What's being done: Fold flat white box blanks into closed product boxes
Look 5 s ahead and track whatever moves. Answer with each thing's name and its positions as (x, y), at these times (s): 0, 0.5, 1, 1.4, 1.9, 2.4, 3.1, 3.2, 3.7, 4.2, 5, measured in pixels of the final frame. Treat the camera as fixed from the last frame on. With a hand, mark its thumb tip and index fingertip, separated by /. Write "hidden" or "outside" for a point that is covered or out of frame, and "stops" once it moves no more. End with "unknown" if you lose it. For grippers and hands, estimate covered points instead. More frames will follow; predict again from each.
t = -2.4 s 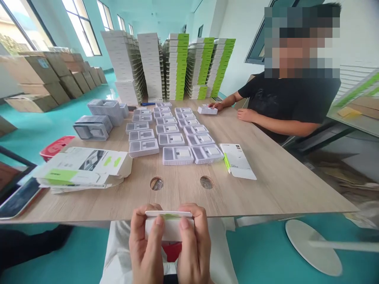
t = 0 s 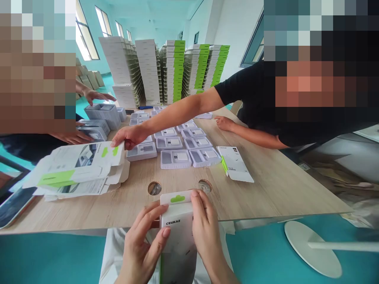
white and green product box: hidden (194, 229) hidden (167, 219) hidden hidden (235, 153) (235, 157) (237, 160) stops
white and green product box: hidden (80, 176) (80, 176) (80, 176) (80, 176) (80, 176) (80, 176) (80, 176) (108, 175) (80, 194) hidden
left hand: (165, 219)/(166, 208) (166, 204)/(167, 201) (164, 194)/(164, 193) (154, 181)/(155, 186) (157, 196)/(155, 190) (167, 203)/(166, 195) (172, 218)/(179, 218) (162, 217)/(167, 218) (121, 191)/(125, 183) (101, 196)/(103, 189) (149, 189)/(149, 181)
right hand: (193, 188)/(189, 206) (184, 198)/(181, 185) (180, 196)/(176, 191) (177, 202)/(174, 191) (184, 210)/(183, 191) (185, 196)/(177, 190) (245, 150)/(241, 162) (248, 150)/(245, 162) (211, 172)/(210, 171) (183, 195)/(177, 193) (214, 200)/(212, 194)

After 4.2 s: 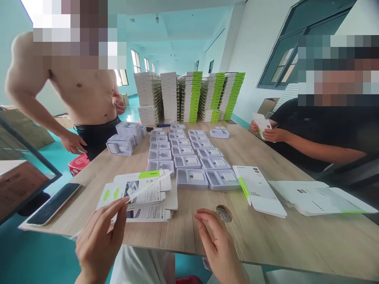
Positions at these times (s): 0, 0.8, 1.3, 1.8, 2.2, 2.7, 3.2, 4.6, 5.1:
white and green product box: (123, 202) (266, 218) (223, 231) (217, 240) hidden hidden (226, 241) hidden hidden
left hand: (125, 206)/(127, 199) (168, 207)/(166, 198) (194, 231)/(198, 225) (186, 274)/(200, 237) outside/(199, 255) outside/(211, 266) (195, 246)/(191, 236) (188, 259)/(177, 240) outside/(182, 252)
right hand: (201, 218)/(193, 216) (237, 230)/(234, 223) (241, 231)/(228, 215) (196, 252)/(192, 217) (199, 230)/(202, 213) (207, 258)/(203, 220) (215, 221)/(197, 213) (246, 265)/(236, 266) (231, 257)/(207, 239)

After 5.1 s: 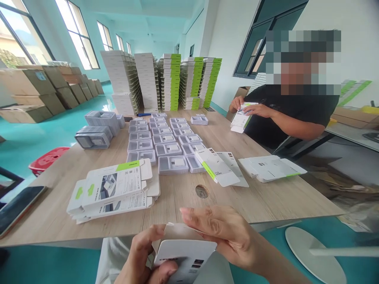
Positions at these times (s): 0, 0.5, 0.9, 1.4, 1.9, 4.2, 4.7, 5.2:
white and green product box: (184, 254) (188, 254) (189, 269) (190, 271) (189, 274) (183, 261) (184, 262) (188, 258)
left hand: (165, 260)/(159, 233) (167, 277)/(181, 259) (171, 278)/(179, 250) outside/(177, 261) outside/(163, 255) unknown
right hand: (202, 226)/(179, 216) (205, 224)/(177, 220) (212, 252)/(171, 232) (189, 276)/(166, 228) (188, 278)/(162, 220) (201, 265)/(180, 250) (192, 252)/(197, 270) (179, 246)/(181, 252)

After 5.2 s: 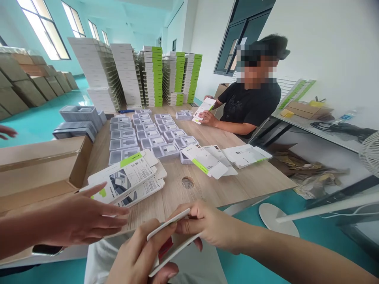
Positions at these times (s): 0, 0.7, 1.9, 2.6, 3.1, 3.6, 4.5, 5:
white and green product box: (174, 242) (163, 239) (165, 251) (165, 252) (163, 236) (161, 239) (168, 228) (167, 224)
left hand: (170, 266)/(171, 228) (148, 233)/(159, 221) (140, 239)/(147, 221) (145, 222)/(156, 233) (144, 232)/(151, 238) (140, 236)/(148, 242) (152, 227)/(153, 214) unknown
right hand: (163, 233)/(168, 239) (171, 223)/(162, 218) (171, 231)/(168, 228) (177, 223)/(168, 230) (176, 245)/(171, 234) unknown

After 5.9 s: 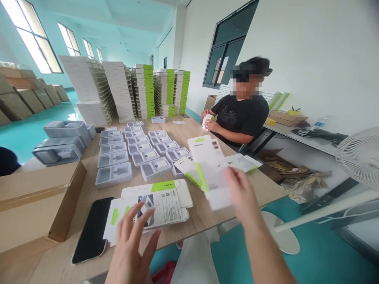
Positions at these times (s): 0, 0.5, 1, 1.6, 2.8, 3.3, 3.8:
white and green product box: (153, 205) (150, 208) (158, 223) (171, 225) (168, 251) (169, 266) (174, 264)
left hand: (150, 225)/(148, 207) (139, 230)/(149, 212) (134, 218)/(131, 210) (107, 233)/(119, 207) unknown
right hand: (222, 169)/(219, 172) (219, 158)/(220, 158) (182, 210)/(173, 199) (200, 247)/(200, 250) (177, 226)/(167, 204) (165, 242)/(169, 218) (181, 243)/(175, 220)

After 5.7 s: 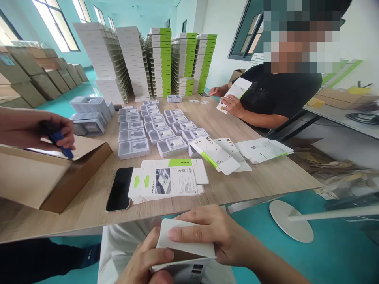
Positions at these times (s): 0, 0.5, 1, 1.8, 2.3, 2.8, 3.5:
white and green product box: (185, 252) (191, 266) (187, 273) (173, 275) (178, 278) (176, 277) (167, 272)
left hand: outside/(173, 255) outside/(182, 261) outside/(178, 276) outside/(168, 275) outside/(174, 277) outside (170, 253)/(173, 256)
right hand: (185, 253)/(165, 238) (231, 280)/(176, 260) (179, 271)/(178, 240) (187, 259)/(176, 258) (186, 263)/(174, 246) (183, 260)/(177, 255) (176, 276)/(191, 268)

